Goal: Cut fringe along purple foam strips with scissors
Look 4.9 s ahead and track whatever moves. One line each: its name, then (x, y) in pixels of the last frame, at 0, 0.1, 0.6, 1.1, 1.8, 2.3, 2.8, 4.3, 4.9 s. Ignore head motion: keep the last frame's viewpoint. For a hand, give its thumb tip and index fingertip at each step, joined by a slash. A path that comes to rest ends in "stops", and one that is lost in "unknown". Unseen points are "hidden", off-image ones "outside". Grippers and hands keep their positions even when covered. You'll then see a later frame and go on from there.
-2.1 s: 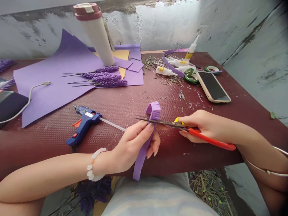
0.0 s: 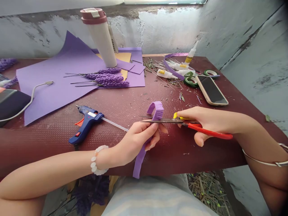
red and yellow handled scissors: (184, 122) (185, 122) (185, 121) (184, 122) (184, 122) (181, 120) (176, 119) (177, 120) (185, 124)
left hand: (171, 120)/(164, 135) (170, 121)/(166, 135) (170, 117)/(167, 131) (169, 118)/(168, 132) (168, 119)/(166, 131) (164, 110)/(157, 123) (164, 113)/(156, 126) (170, 114)/(158, 127) (170, 115)/(162, 133)
right hand: (183, 149)/(185, 128) (188, 151)/(185, 129) (201, 138)/(189, 132) (197, 143)/(189, 132) (192, 141)/(190, 131) (176, 147)/(182, 126) (171, 147)/(175, 122) (167, 140)/(182, 123) (178, 140)/(192, 132)

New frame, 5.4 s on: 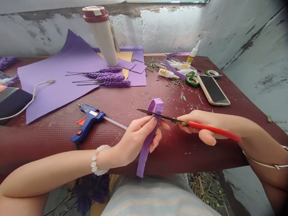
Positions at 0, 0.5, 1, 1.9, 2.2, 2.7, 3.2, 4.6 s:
red and yellow handled scissors: (186, 123) (186, 122) (186, 122) (185, 123) (184, 122) (182, 119) (178, 121) (180, 122)
left hand: (173, 113)/(166, 129) (172, 115)/(165, 130) (172, 117)/(165, 129) (174, 117)/(165, 130) (176, 114)/(165, 130) (167, 108)/(157, 123) (172, 110)/(160, 126) (173, 111)/(160, 128)
right hand: (205, 144)/(194, 129) (180, 149)/(195, 129) (195, 141)/(195, 130) (180, 152)/(193, 129) (181, 152)/(189, 130) (184, 150)/(183, 125) (174, 150)/(181, 125) (174, 148)/(188, 125)

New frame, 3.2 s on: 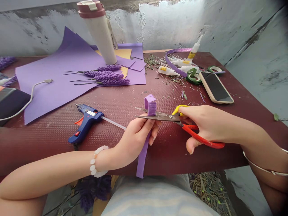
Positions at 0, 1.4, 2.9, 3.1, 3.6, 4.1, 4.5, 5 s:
red and yellow handled scissors: (179, 121) (181, 122) (188, 123) (188, 123) (189, 124) (181, 121) stops
left hand: (172, 110)/(159, 127) (173, 111)/(159, 128) (171, 115)/(163, 130) (170, 116)/(163, 131) (172, 117)/(162, 132) (170, 112)/(159, 127) (171, 113)/(160, 129) (168, 115)/(160, 127)
right hand: (174, 152)/(182, 125) (175, 150)/(189, 125) (194, 149)/(198, 129) (191, 149)/(198, 130) (193, 154)/(193, 131) (179, 150)/(184, 127) (173, 147)/(180, 124) (172, 148)/(183, 124)

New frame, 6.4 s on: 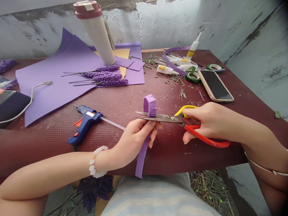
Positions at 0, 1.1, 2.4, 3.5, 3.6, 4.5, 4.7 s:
red and yellow handled scissors: (182, 121) (187, 125) (180, 121) (179, 122) (180, 122) (187, 126) (185, 125)
left hand: (171, 116)/(160, 130) (170, 120)/(163, 137) (161, 114)/(155, 125) (166, 116)/(158, 130) (166, 117)/(159, 129) (168, 120)/(163, 136) (169, 119)/(162, 134)
right hand: (173, 145)/(186, 124) (188, 149)/(197, 131) (181, 150)/(182, 127) (170, 147)/(184, 126) (171, 148)/(185, 126) (188, 154)/(193, 135) (186, 156)/(195, 131)

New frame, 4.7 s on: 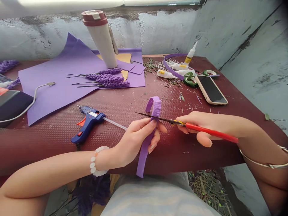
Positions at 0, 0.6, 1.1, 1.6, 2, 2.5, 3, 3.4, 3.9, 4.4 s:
red and yellow handled scissors: (184, 124) (184, 124) (179, 123) (175, 120) (176, 120) (177, 121) (179, 121) (187, 123) stops
left hand: (171, 117)/(164, 132) (168, 117)/(164, 133) (170, 113)/(158, 129) (167, 110)/(158, 125) (166, 113)/(154, 136) (166, 114)/(155, 135) (170, 115)/(158, 129) (167, 112)/(162, 127) (172, 113)/(158, 130) (169, 114)/(161, 131)
right hand: (186, 153)/(193, 131) (181, 152)/(193, 130) (183, 152)/(181, 129) (173, 147)/(177, 125) (170, 149)/(180, 123) (168, 133)/(181, 125) (170, 135)/(186, 124) (186, 145)/(192, 132) (190, 149)/(194, 131) (185, 139)/(194, 132)

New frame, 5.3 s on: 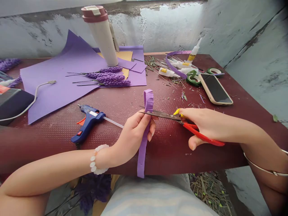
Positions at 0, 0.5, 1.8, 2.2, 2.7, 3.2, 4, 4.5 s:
red and yellow handled scissors: (181, 120) (179, 120) (190, 124) (190, 125) (189, 125) (185, 122) (180, 121) (187, 123)
fringed purple foam strip: (145, 135) (148, 136) (150, 137) (150, 138) (150, 138) (147, 137) stops
left hand: (165, 107)/(153, 125) (167, 112)/(157, 130) (168, 115)/(165, 130) (175, 114)/(166, 131) (175, 114)/(165, 130) (167, 111)/(157, 128) (172, 110)/(156, 133) (168, 113)/(159, 130)
right hand: (177, 148)/(180, 125) (174, 150)/(177, 125) (186, 147)/(197, 133) (189, 157)/(195, 133) (184, 149)/(195, 134) (182, 154)/(184, 130) (169, 141)/(185, 126) (180, 140)/(192, 134)

